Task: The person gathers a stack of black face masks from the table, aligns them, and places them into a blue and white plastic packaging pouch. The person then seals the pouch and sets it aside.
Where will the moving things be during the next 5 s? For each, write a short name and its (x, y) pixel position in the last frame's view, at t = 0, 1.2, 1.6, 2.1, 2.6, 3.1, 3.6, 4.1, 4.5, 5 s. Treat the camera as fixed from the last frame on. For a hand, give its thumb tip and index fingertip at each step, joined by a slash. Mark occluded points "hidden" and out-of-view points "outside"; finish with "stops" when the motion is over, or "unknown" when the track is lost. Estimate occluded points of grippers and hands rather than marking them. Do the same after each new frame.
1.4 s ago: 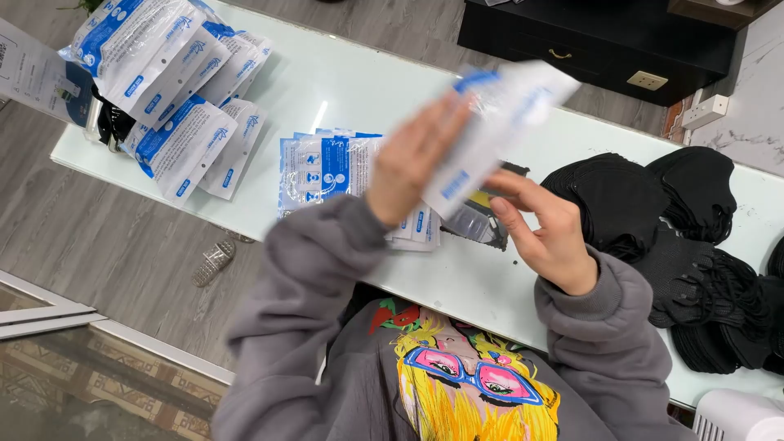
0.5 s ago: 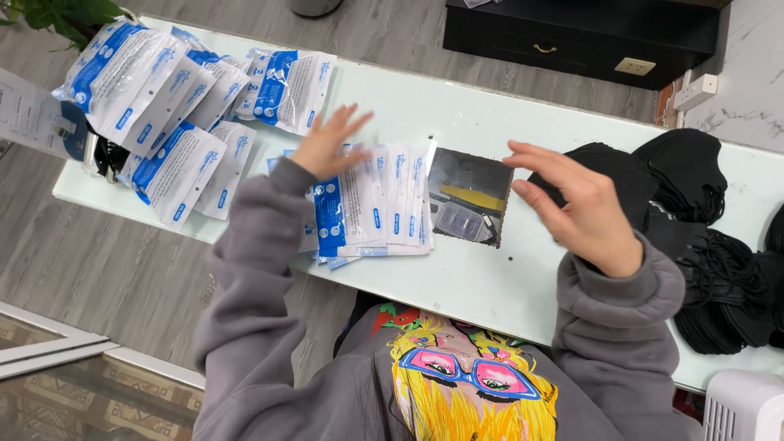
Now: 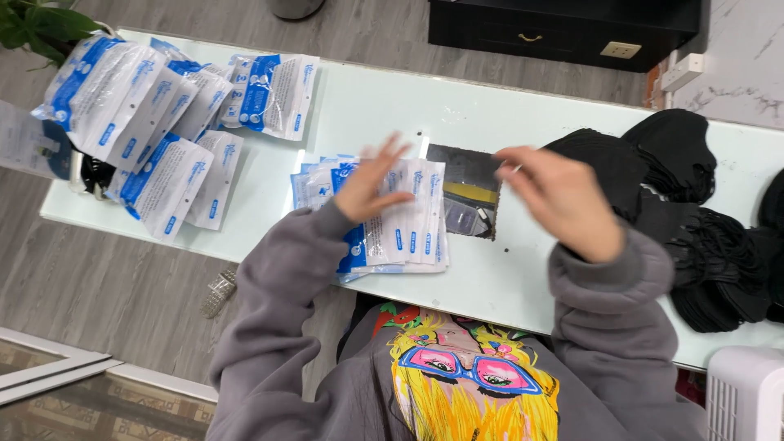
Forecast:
stack of black face masks: hidden hidden hidden (616, 190) (495, 162) (497, 150) (495, 142) (492, 141) (496, 132) (505, 145)
left hand: (417, 199)/(413, 145) (520, 149)/(529, 137) (504, 146)/(511, 141) (500, 141)/(516, 135) (507, 152)/(518, 131) (493, 134)/(507, 144) (490, 129)/(503, 138) (490, 126)/(502, 140) (478, 119)/(498, 154) (500, 163)/(515, 148)
right hand: (504, 171)/(497, 155) (593, 170)/(595, 143) (592, 171)/(600, 150) (636, 171)/(635, 159) (504, 144)/(501, 140) (599, 152)/(597, 130) (586, 165)/(604, 140) (581, 169)/(600, 157) (610, 163)/(622, 143) (517, 127)/(527, 122)

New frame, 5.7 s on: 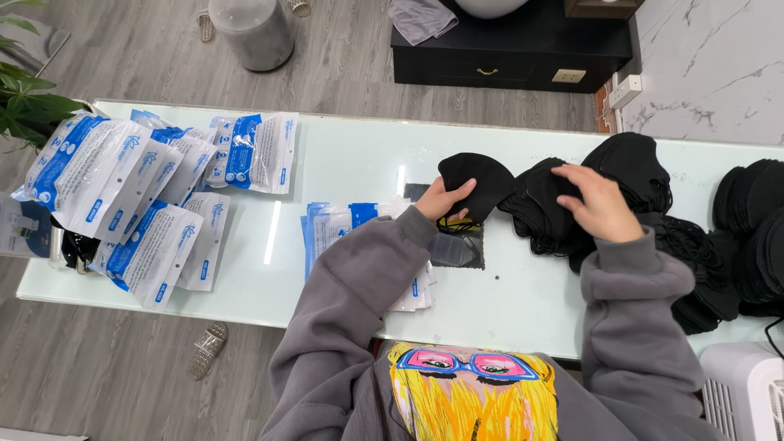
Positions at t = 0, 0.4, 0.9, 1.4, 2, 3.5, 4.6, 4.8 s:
left hand: (473, 182)/(482, 180) (476, 180)/(485, 176) (473, 179)/(483, 179) (471, 168)/(462, 197) (465, 196)/(464, 175) (479, 194)/(484, 180) (432, 158)/(496, 175) (483, 211)/(493, 196)
right hand: (558, 197)/(555, 170) (553, 202)/(561, 172) (553, 200)/(565, 172) (599, 172)/(601, 172) (492, 165)/(495, 170) (554, 187)/(563, 179) (490, 167)/(493, 168) (486, 165)/(492, 163)

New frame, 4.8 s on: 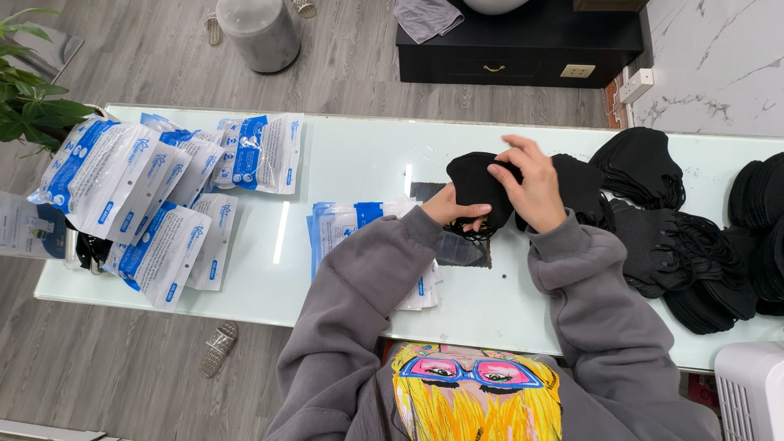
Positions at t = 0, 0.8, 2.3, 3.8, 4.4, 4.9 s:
stack of black face masks: (481, 185) (481, 181) (475, 172) (476, 180) (476, 179) (471, 170)
left hand: (489, 210)/(500, 195) (486, 198)/(494, 188) (468, 165)/(476, 154) (481, 198)/(487, 174) (482, 196)/(487, 174) (469, 169)/(480, 185)
right hand: (492, 164)/(498, 162) (570, 195)/(571, 162) (506, 190)/(504, 181) (552, 184)/(553, 160) (556, 181)/(561, 168) (560, 165)/(566, 156)

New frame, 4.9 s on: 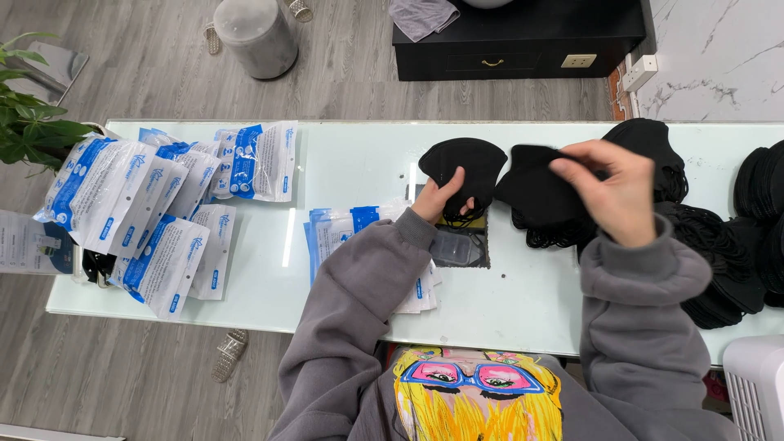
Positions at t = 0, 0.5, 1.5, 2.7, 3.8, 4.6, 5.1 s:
stack of black face masks: (464, 170) (473, 186) (472, 179) (465, 172) (477, 188) (473, 179) (467, 173)
left hand: (463, 169)/(474, 185) (480, 206)/(480, 173) (471, 187)/(474, 169) (470, 177)/(475, 184) (479, 203)/(486, 174) (477, 192)/(482, 170) (474, 185)/(481, 181)
right hand: (552, 162)/(559, 153) (488, 173)/(493, 170) (552, 194)/(550, 156) (567, 177)/(567, 174) (524, 165)/(525, 150) (549, 194)/(552, 155) (575, 171)/(574, 171)

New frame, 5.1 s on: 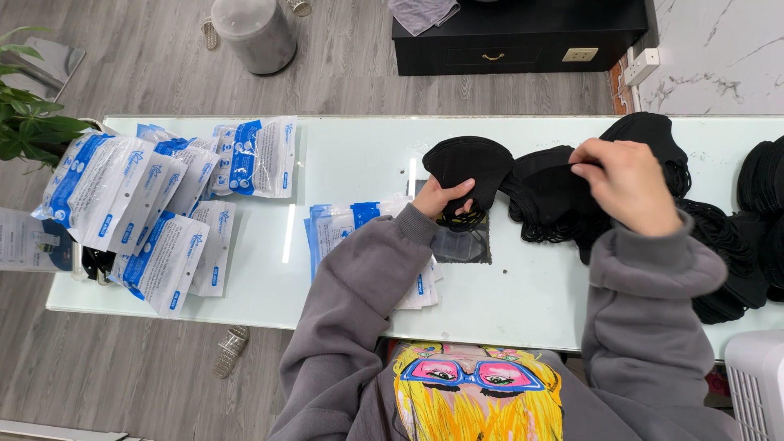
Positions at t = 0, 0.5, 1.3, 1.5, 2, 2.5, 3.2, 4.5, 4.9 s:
stack of black face masks: (468, 169) (476, 185) (475, 178) (473, 178) (471, 173) (467, 171) (475, 179) (466, 170) (472, 178)
left hand: (476, 181)/(483, 176) (444, 172)/(482, 170) (478, 192)/(483, 173) (477, 192)/(482, 165) (475, 186)/(477, 160) (473, 179)/(479, 184) (478, 195)/(479, 169) (473, 180)/(478, 172) (446, 159)/(466, 159)
right hand: (578, 166)/(577, 166) (501, 168)/(503, 164) (560, 189)/(557, 154) (554, 195)/(553, 153) (556, 189)/(565, 159) (570, 168)/(573, 160) (524, 163)/(525, 149) (590, 165)/(593, 155) (509, 171)/(509, 162)

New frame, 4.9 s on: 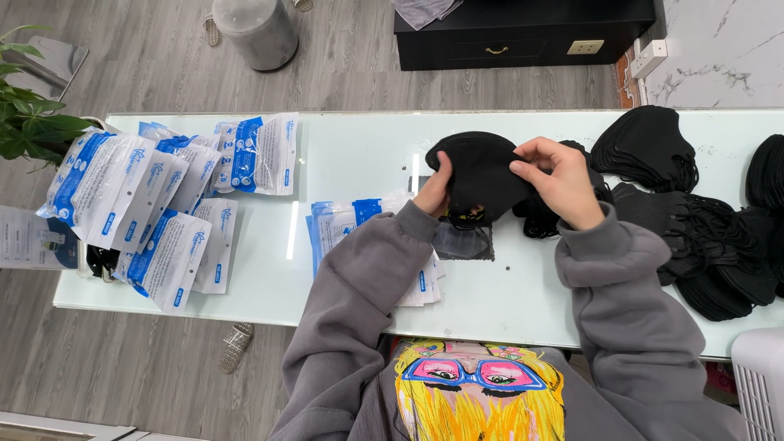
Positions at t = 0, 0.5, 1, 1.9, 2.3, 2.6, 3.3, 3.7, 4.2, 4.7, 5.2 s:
stack of black face masks: (475, 173) (476, 174) (473, 167) (462, 157) (465, 158) (469, 162) (476, 170) (476, 169) (471, 162) stops
left hand: (449, 153)/(470, 153) (482, 191)/(486, 166) (479, 178)/(484, 171) (465, 161)/(472, 166) (469, 164)/(472, 175) (460, 158)/(471, 149) (450, 157)/(485, 158) (480, 185)/(488, 166) (475, 175)/(480, 160) stops
right hand: (513, 165)/(513, 155) (510, 162)/(511, 153) (562, 179)/(563, 144) (589, 164)/(589, 164) (586, 166)/(586, 161) (534, 164)/(535, 156) (509, 159)/(511, 157) (517, 158)/(521, 150) (558, 173)/(558, 140) (560, 176)/(567, 147) (563, 174)/(571, 148)

